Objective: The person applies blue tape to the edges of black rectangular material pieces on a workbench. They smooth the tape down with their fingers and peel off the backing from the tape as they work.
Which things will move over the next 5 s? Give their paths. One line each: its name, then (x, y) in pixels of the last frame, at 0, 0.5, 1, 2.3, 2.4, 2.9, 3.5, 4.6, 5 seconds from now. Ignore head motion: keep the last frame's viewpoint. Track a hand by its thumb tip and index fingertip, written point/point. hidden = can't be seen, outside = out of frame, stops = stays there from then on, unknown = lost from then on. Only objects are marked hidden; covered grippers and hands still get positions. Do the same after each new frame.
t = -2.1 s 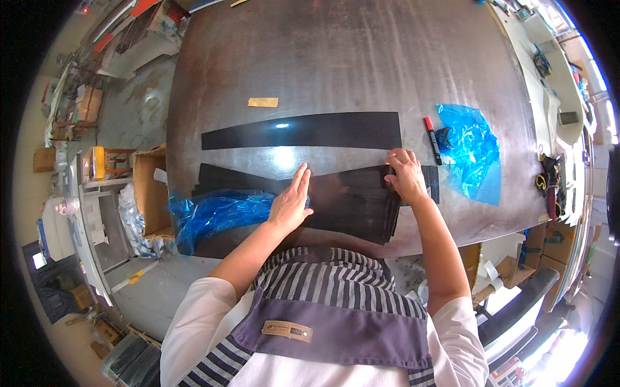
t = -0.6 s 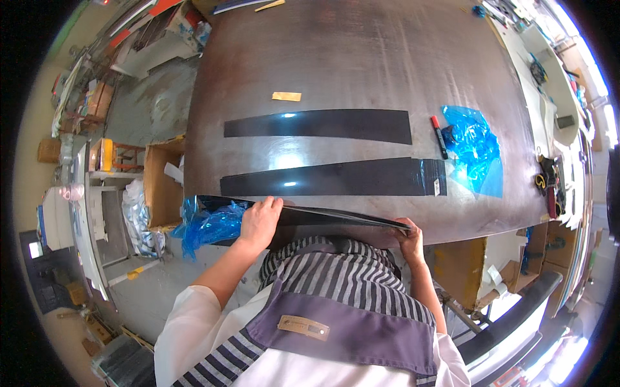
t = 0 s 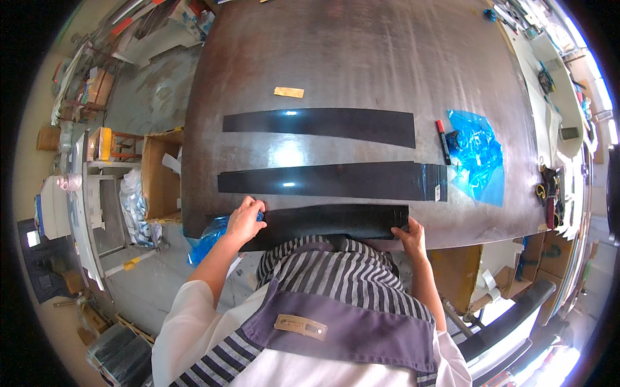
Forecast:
bunch of black tapered sheets: (320, 223) (314, 164) (324, 126) (341, 122) stops
crumpled blue protective film: (207, 240) (206, 206) (201, 209) (287, 179) (291, 174) (313, 174) (307, 179) (301, 179) (300, 178)
left hand: (264, 225)/(260, 212) (242, 162)/(237, 144) (169, 140)/(165, 145) (359, 188)/(369, 173) (366, 176)/(366, 170) (390, 187)/(391, 180) (388, 192)/(387, 182) (383, 193)/(387, 180) (381, 193)/(387, 175)
right hand: (392, 231)/(393, 219) (411, 179)/(414, 165) (412, 142)/(422, 129) (472, 226)/(475, 216) (444, 205)/(446, 198) (430, 197)/(436, 196) (433, 203)/(436, 200) (404, 208)/(404, 199) (401, 198)/(401, 197)

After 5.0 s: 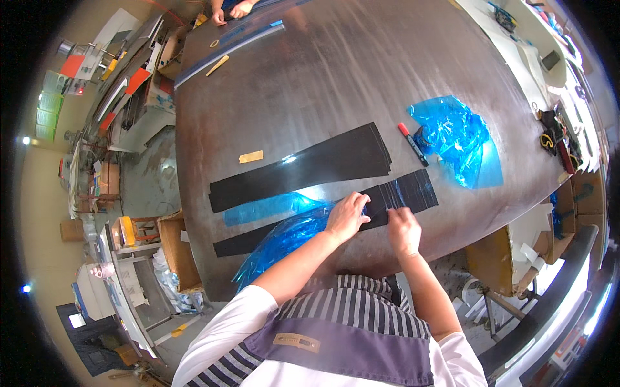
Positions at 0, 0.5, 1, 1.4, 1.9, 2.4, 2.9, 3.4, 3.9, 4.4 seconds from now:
bunch of black tapered sheets: hidden hidden (342, 216) (346, 218) (311, 243) (311, 244) (309, 242) (337, 242) (333, 228) (331, 248)
left hand: (367, 219)/(367, 201) (367, 220)/(369, 190) (340, 183)/(337, 182) (354, 205)/(353, 201) (369, 218)/(365, 212) (368, 220)/(366, 208) (361, 219)/(360, 208) (358, 214)/(362, 205) (348, 202)/(344, 199) (363, 219)/(362, 208)

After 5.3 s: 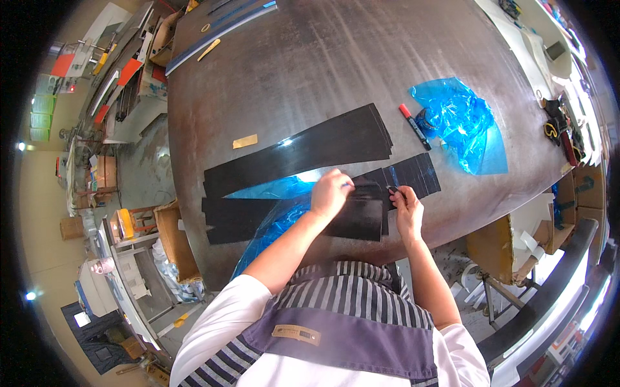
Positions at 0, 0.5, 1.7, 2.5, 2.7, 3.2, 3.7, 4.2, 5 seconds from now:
crumpled blue protective film: (280, 215) (283, 223) (283, 227) (271, 229) (282, 224) (288, 220) (289, 213) (281, 222) (287, 223)
bunch of black tapered sheets: (334, 217) (334, 240) (344, 237) (343, 228) (342, 238) (347, 241) (342, 232) (342, 235) (345, 238)
left hand: (353, 191)/(350, 188) (363, 204)/(359, 196) (362, 200)/(367, 192) (360, 199)/(357, 195) (371, 212)/(369, 207) (367, 203)/(363, 191) (353, 177)/(348, 176) (370, 209)/(367, 204) (369, 201)/(367, 186)
right hand: (397, 193)/(396, 189) (382, 205)/(380, 202) (380, 208)/(378, 206) (401, 192)/(399, 187) (398, 191)/(397, 185) (390, 200)/(388, 196) (391, 204)/(391, 199) (402, 185)/(400, 181) (388, 206)/(385, 203)

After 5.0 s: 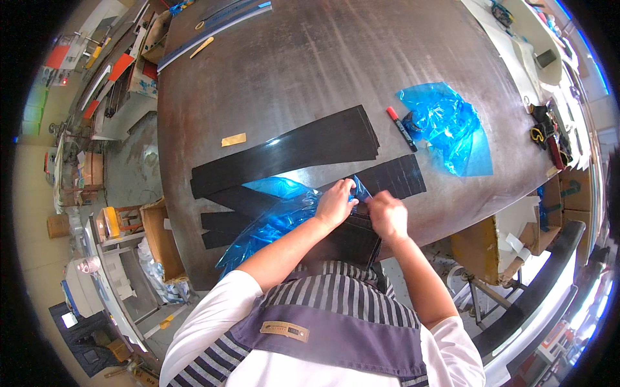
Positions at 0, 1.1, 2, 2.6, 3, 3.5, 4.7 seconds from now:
crumpled blue protective film: (273, 221) (269, 223) (277, 219) (276, 217) (234, 227) (143, 313) (210, 258)
bunch of black tapered sheets: (331, 237) (329, 229) (334, 237) (325, 230) (289, 229) (272, 234) (265, 246)
left hand: (356, 200)/(353, 185) (352, 199)/(348, 195) (354, 200)/(355, 191) (333, 175)/(326, 171) (197, 197)/(193, 190) (155, 270)/(153, 263) (280, 242)/(270, 218)
right hand: (374, 205)/(371, 202) (392, 185)/(393, 182) (379, 201)/(377, 195) (373, 222)/(370, 200) (367, 221)/(359, 199) (370, 214)/(364, 185) (361, 227)/(348, 208)

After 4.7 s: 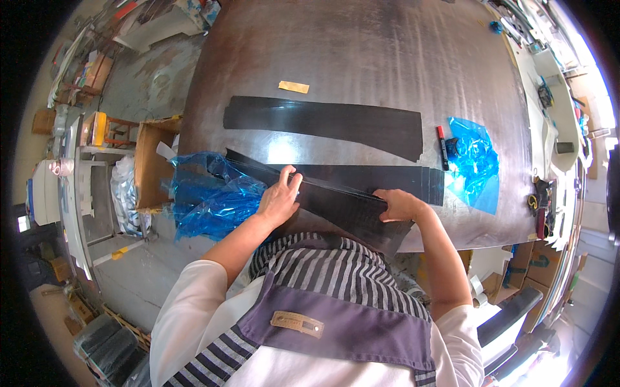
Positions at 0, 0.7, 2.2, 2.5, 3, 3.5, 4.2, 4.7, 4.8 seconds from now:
crumpled blue protective film: (215, 197) (206, 207) (265, 154) (272, 159) (271, 154) (270, 176) (298, 174) (309, 171) (310, 174)
bunch of black tapered sheets: (323, 200) (321, 211) (341, 121) (349, 117) stops
left hand: (297, 204)/(299, 177) (257, 198)/(263, 191) (361, 147)/(362, 124) (362, 140)/(363, 126) (373, 156)/(375, 150) (347, 132)/(345, 130) (389, 184)/(394, 181) (386, 193)/(384, 178) (385, 193)/(383, 178)
right hand: (382, 217)/(374, 196) (389, 225)/(388, 222) (360, 196)/(356, 169) (369, 202)/(369, 179) (424, 214)/(437, 208) (426, 214)/(436, 210) (423, 216)/(434, 210) (418, 221)/(430, 212) (418, 221)/(429, 212)

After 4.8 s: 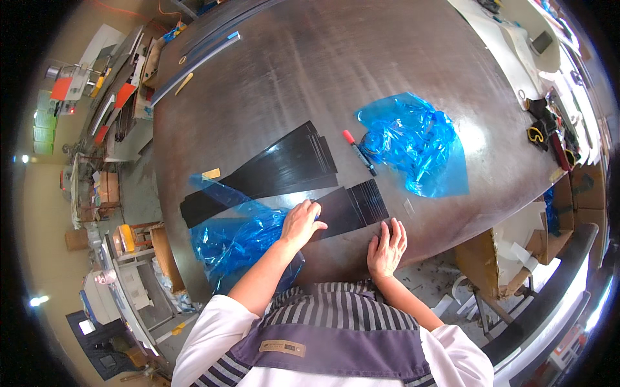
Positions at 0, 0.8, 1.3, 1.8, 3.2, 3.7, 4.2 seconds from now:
bunch of black tapered sheets: hidden hidden hidden hidden (329, 243) (328, 246) (326, 230)
left hand: (326, 225)/(316, 213) (305, 212)/(303, 210) (337, 223)/(332, 214) (330, 225)/(330, 205) (332, 223)/(328, 217) (329, 224)/(332, 211) (318, 207)/(312, 199)
right hand: (377, 237)/(386, 223) (406, 254)/(408, 232) (398, 271)/(396, 261) (351, 233)/(348, 226) (360, 222)/(359, 219) (350, 232)/(348, 229) (366, 215)/(366, 209)

